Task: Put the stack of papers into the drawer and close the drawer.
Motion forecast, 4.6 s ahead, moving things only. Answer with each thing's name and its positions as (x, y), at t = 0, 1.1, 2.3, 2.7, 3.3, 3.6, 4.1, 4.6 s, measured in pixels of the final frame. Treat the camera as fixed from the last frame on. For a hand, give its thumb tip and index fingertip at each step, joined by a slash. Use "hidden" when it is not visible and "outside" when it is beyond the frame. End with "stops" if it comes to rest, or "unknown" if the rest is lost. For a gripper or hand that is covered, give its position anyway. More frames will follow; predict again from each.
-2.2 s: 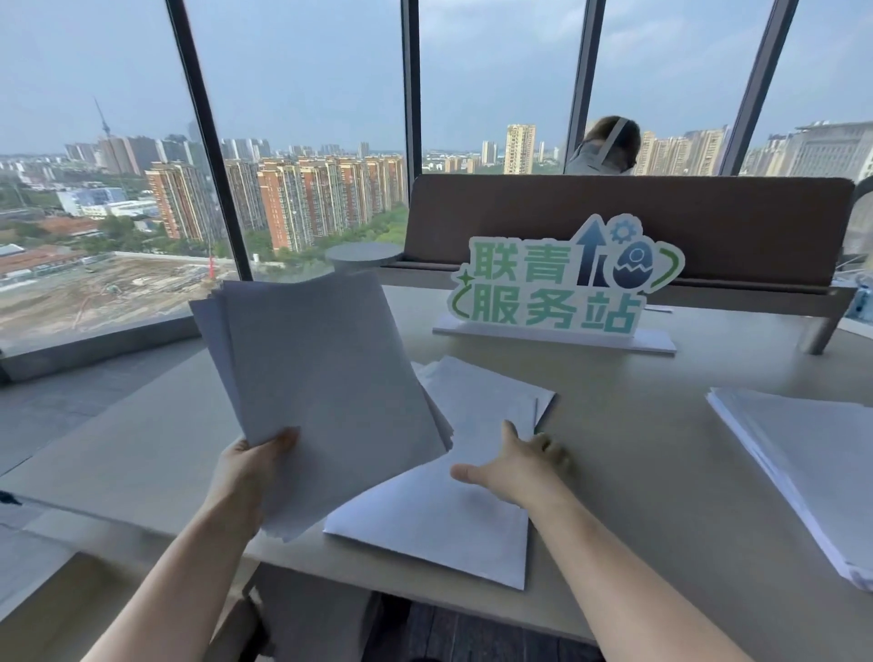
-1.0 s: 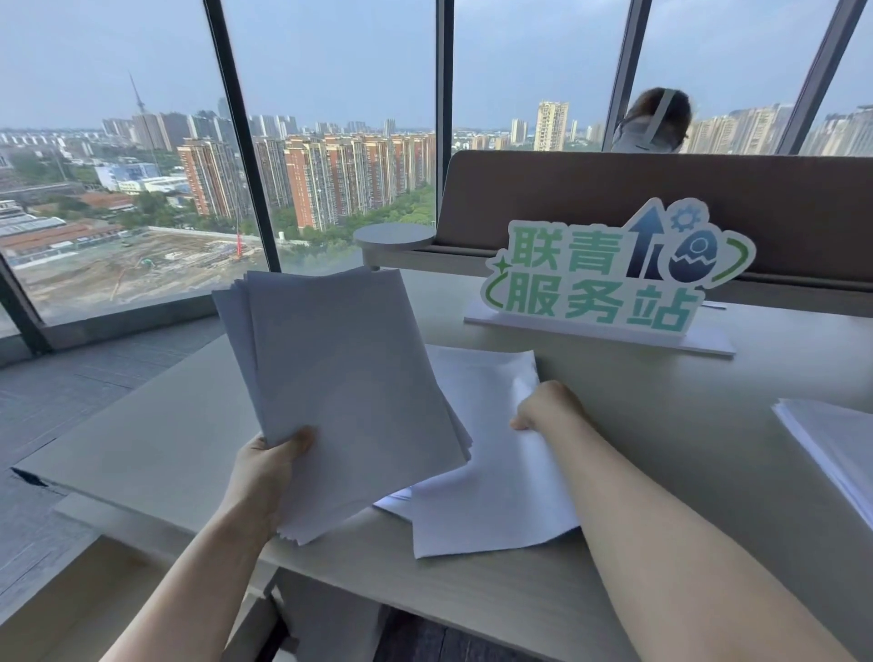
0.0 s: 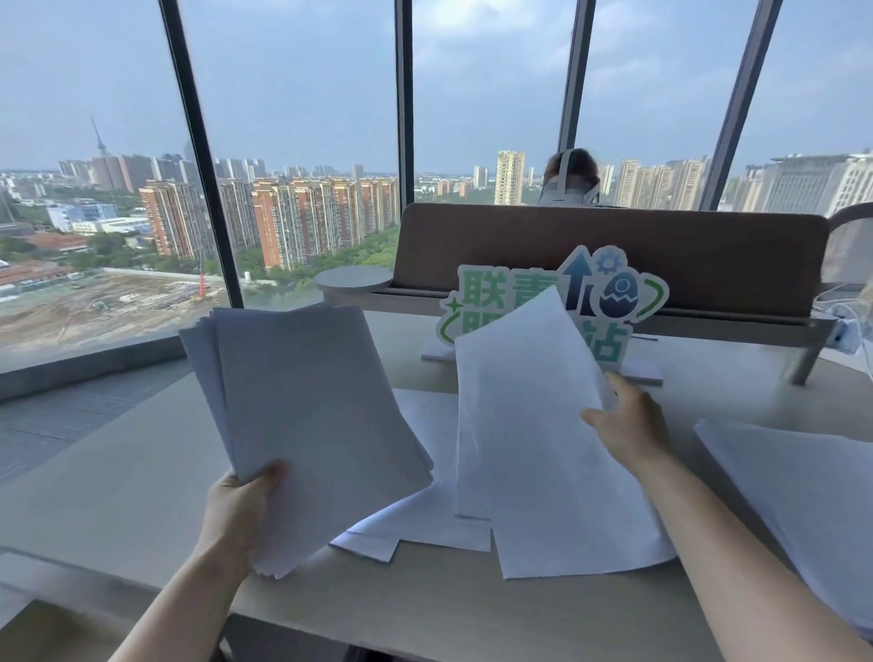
stack of white paper: (307, 426) (493, 412) (533, 415) (550, 438) (547, 453) (550, 451) (539, 454) (545, 465)
few loose white sheets: (548, 440) (542, 416) hidden hidden hidden hidden hidden hidden
few loose white sheets: (420, 485) (420, 485) (420, 485) (420, 485) (372, 466) (373, 459) (369, 465) (374, 467)
left hand: (284, 465)/(282, 472) (435, 425)/(448, 427) (493, 455)/(495, 461) (366, 469)/(328, 463) (366, 486)/(343, 485) (300, 466)/(291, 476) (324, 475)/(275, 476) (311, 488)/(300, 480)
right hand: (585, 412)/(590, 385) (585, 398)/(585, 376) (603, 433)/(594, 406) (608, 453)/(603, 435) (602, 465)/(599, 451) (603, 463)/(601, 449) (589, 469)/(587, 453) (599, 476)/(597, 463)

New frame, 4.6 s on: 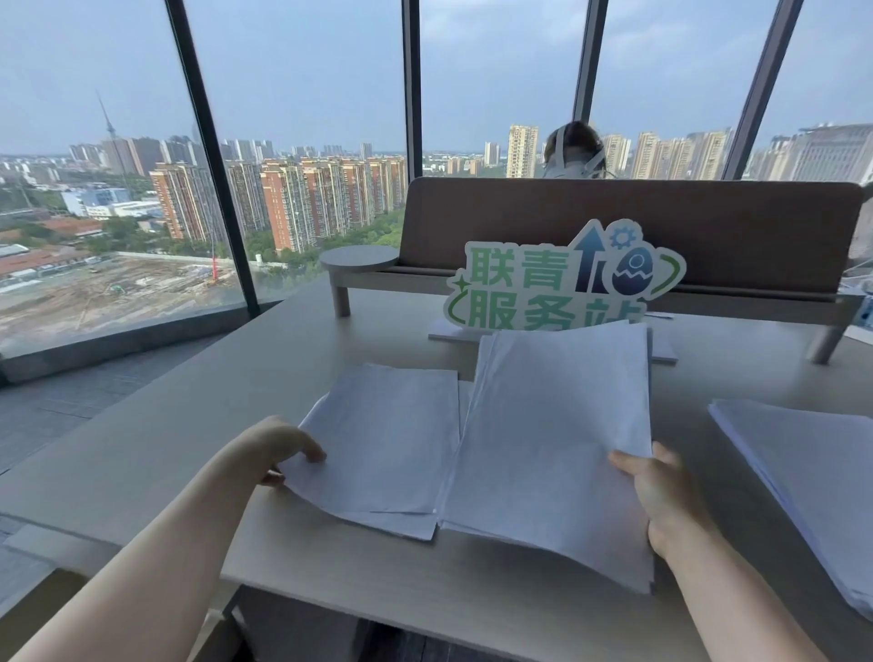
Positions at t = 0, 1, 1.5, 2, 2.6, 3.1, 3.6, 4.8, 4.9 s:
stack of white paper: (552, 444) (551, 443) (618, 424) (619, 404) (554, 375) (558, 381) (571, 375) outside outside
few loose white sheets: (379, 445) (412, 419) (420, 325) (582, 386) hidden hidden hidden hidden hidden
left hand: (318, 465)/(306, 457) (354, 469)/(357, 449) (335, 399)/(331, 383) (440, 445)/(437, 424) (485, 425)/(471, 393) (501, 420)/(482, 404) (504, 423)/(508, 418) (839, 503)/(814, 504) (847, 514)/(822, 511)
right hand: (608, 455)/(606, 442) (610, 454)/(605, 441) (677, 439)/(675, 416) (628, 433)/(624, 412) (648, 387)/(630, 373) (622, 430)/(622, 404) (632, 444)/(628, 407) outside outside

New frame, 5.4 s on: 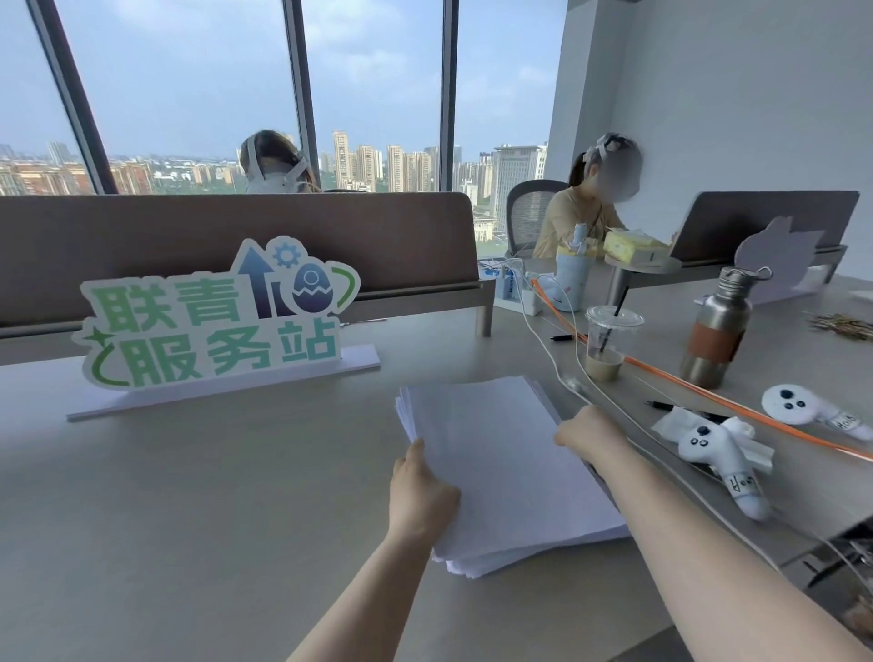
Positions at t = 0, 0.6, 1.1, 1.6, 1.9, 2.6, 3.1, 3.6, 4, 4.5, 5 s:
stack of white paper: (507, 461) (447, 477) (414, 491) (387, 486) (338, 456) (186, 450) (190, 461) (154, 504) (151, 531) (147, 547) (151, 566)
left hand: (445, 491)/(434, 444) (376, 511)/(360, 455) (342, 532)/(330, 470) (312, 532)/(285, 485) (283, 485)/(286, 484) (96, 540)/(113, 508) (151, 534)/(131, 542) (103, 569)/(91, 557) (98, 575)/(86, 562) (89, 585)/(84, 571) (92, 587)/(94, 573)
right hand: (567, 437)/(576, 440) (490, 453)/(507, 449) (465, 470)/(488, 456) (449, 465)/(440, 449) (413, 441)/(405, 409) (277, 470)/(291, 449) (282, 449)/(271, 437) (407, 490)/(452, 476) (419, 505)/(454, 488) (418, 395)/(425, 381) (350, 370)/(353, 361)

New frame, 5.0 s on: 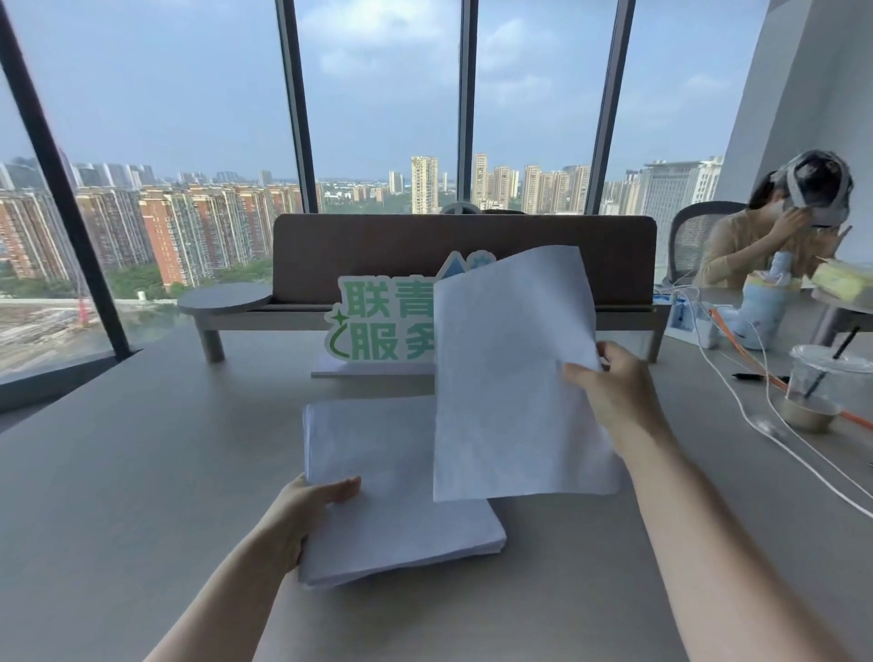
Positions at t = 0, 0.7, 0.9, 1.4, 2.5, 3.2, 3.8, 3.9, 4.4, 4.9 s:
stack of white paper: (393, 489) (397, 491) (394, 492) (403, 483) (420, 385) (424, 387) (439, 397) (431, 421) (431, 446) (430, 445)
single white paper sheet: (518, 379) (380, 468) (373, 479) hidden hidden hidden hidden hidden hidden hidden
left hand: (363, 490)/(356, 483) (358, 461)/(358, 471) (362, 487)/(360, 475) (356, 496)/(353, 484) (389, 444)/(372, 421) (381, 445)/(371, 444) (374, 364)/(364, 357) (378, 377)/(355, 370) (334, 397)/(306, 344) (354, 444)/(347, 433)
right hand: (563, 367)/(568, 359) (446, 449)/(454, 440) (442, 456)/(449, 449) (471, 470)/(480, 468) (470, 439)/(472, 420) (466, 443)/(468, 423) (520, 382)/(567, 324) (519, 408)/(533, 374) (517, 438)/(518, 425) (519, 427)/(521, 411)

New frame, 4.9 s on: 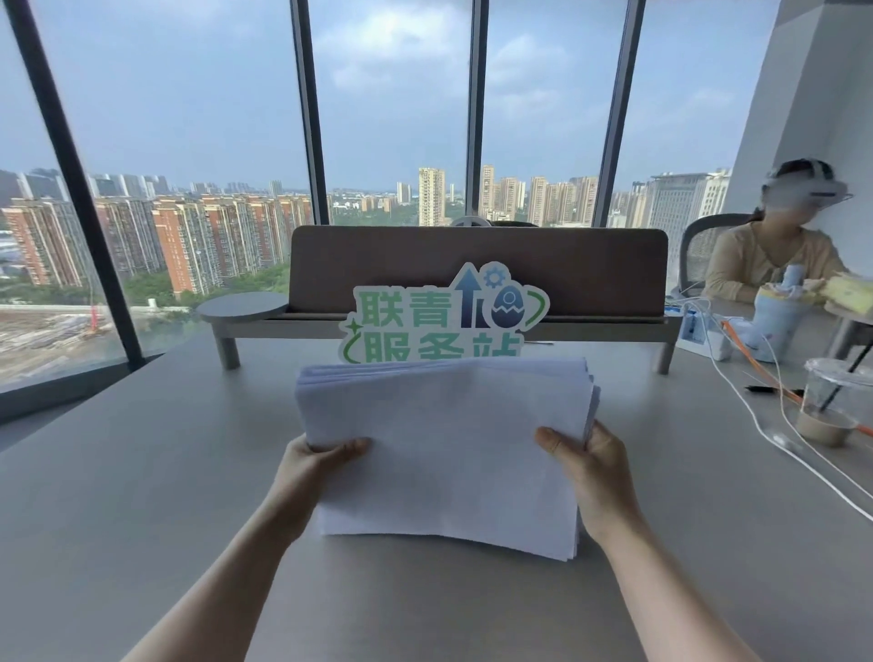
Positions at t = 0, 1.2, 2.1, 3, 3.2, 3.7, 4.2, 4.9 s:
stack of white paper: (447, 453) (447, 419) (447, 441) (452, 449) (446, 444) (446, 449) stops
left hand: (374, 451)/(365, 440) (364, 461)/(369, 453) (373, 461)/(359, 436) (376, 465)/(368, 446) (374, 462)/(366, 441) (377, 455)/(360, 425) (362, 402)/(344, 386) (344, 380)/(307, 351)
right hand: (535, 437)/(537, 421) (556, 427)/(545, 403) (536, 459)/(535, 435) (575, 429)/(561, 415) (586, 375)/(603, 344) (577, 359)/(558, 364) (573, 363)/(553, 368) (575, 349)/(557, 364)

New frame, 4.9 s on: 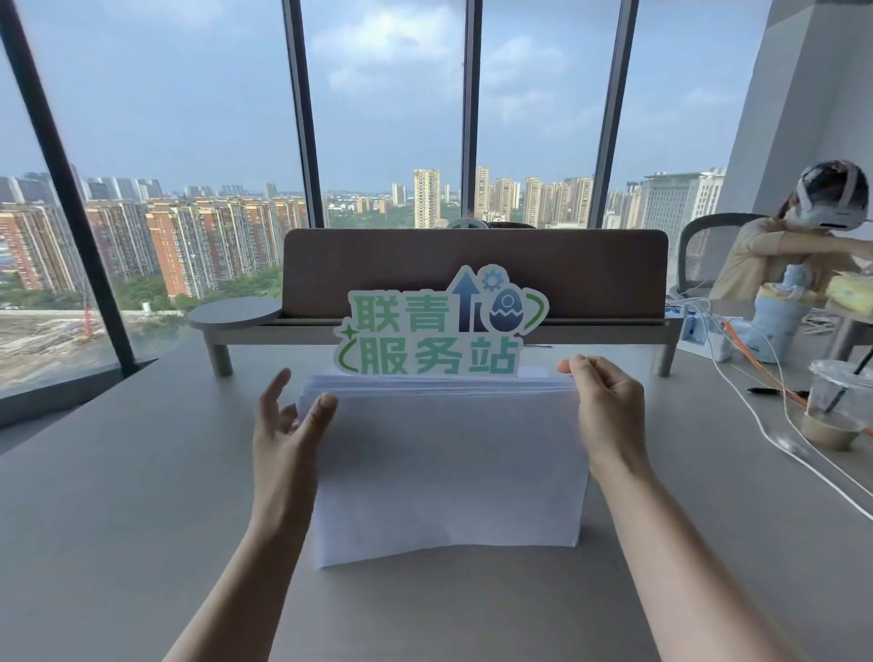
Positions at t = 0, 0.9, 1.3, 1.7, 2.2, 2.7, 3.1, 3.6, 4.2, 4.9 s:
stack of white paper: (447, 467) (445, 472) (451, 470) (454, 435) (446, 463) (446, 466) (449, 471) stops
left hand: (337, 393)/(298, 362) (366, 461)/(343, 400) (377, 470)/(365, 454) (373, 447)/(365, 448) (365, 495)/(358, 487) (350, 440)/(291, 383) (346, 409)/(328, 367) (346, 404)/(329, 369) (326, 400)/(328, 388) (341, 402)/(340, 372)
right hand: (578, 356)/(559, 372) (586, 364)/(567, 370) (552, 448)/(547, 418) (540, 433)/(543, 430) (528, 480)/(531, 462) (530, 490)/(528, 476) (530, 490)/(524, 477) (528, 490)/(527, 472) (525, 494)/(528, 470) (534, 494)/(523, 472)

